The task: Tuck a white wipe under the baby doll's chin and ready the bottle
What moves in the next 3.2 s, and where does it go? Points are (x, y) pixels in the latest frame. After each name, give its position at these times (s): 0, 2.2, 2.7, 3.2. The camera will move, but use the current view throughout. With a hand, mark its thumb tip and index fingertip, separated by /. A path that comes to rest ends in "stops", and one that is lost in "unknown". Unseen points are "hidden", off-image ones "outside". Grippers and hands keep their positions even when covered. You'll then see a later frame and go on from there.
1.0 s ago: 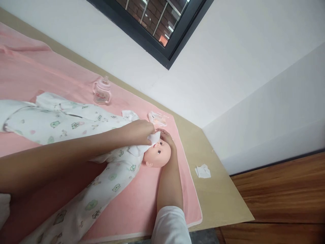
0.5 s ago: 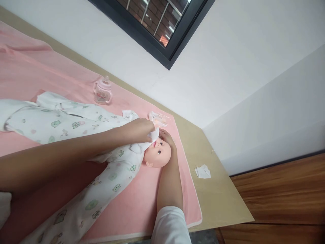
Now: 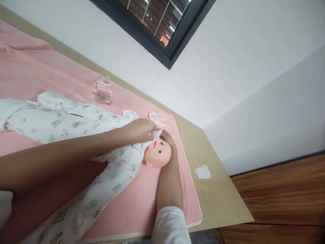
white wipe: (155, 135) (152, 142) (153, 132) (148, 125)
left hand: (150, 136)/(147, 135) (151, 138)/(149, 135) (154, 127)/(149, 128) (156, 120)/(148, 121)
right hand: (159, 130)/(159, 129) (158, 131)/(158, 129) (160, 128)/(160, 126) (159, 119)/(157, 107)

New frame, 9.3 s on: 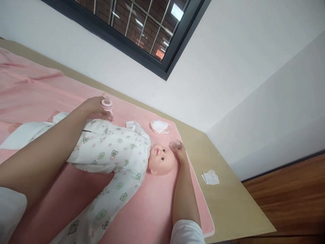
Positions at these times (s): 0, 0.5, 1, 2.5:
pink baby bottle with handles: (106, 109) hidden hidden (147, 130)
clear bottle cap: (175, 146) (175, 146) (177, 143) (166, 116)
right hand: (172, 145)/(176, 140) (172, 145)/(176, 140) (175, 141)/(180, 137) (159, 137)/(173, 106)

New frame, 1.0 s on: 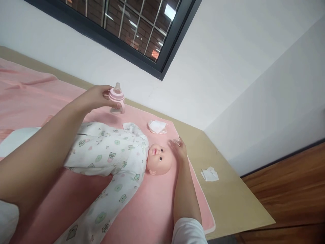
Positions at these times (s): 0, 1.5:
clear bottle cap: (176, 142) (161, 115)
right hand: (173, 140)/(178, 136) (155, 137)/(168, 105)

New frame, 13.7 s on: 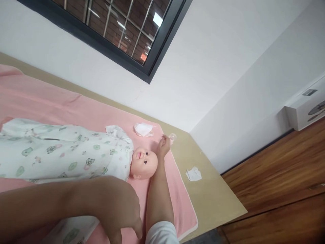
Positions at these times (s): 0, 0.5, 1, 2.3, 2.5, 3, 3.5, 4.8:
pink baby bottle with handles: (165, 142) (164, 137) (163, 127) (127, 121) (126, 122) (126, 123) (129, 122) (115, 110)
clear bottle cap: (172, 138) (174, 132) (176, 124) (142, 119) (141, 120) (142, 121) (144, 119) (169, 126)
left hand: outside/(140, 236) (125, 228)/(147, 209) (141, 138)/(154, 127) (120, 125)/(136, 118) (118, 125)/(133, 121) (118, 126)/(135, 122) (121, 126)/(140, 118) (115, 117)/(118, 108)

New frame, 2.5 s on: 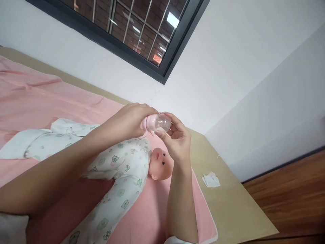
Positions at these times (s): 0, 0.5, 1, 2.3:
pink baby bottle with handles: (148, 124) (148, 124) (150, 123) (137, 112)
clear bottle cap: (164, 123) (164, 123) (166, 122) (186, 128)
left hand: (141, 126)/(154, 123) (141, 128)/(156, 124) (143, 128)/(160, 120) (138, 118)/(140, 110)
right hand: (155, 130)/(163, 112) (157, 130)/(164, 112) (159, 127)/(167, 109) (183, 128)/(190, 121)

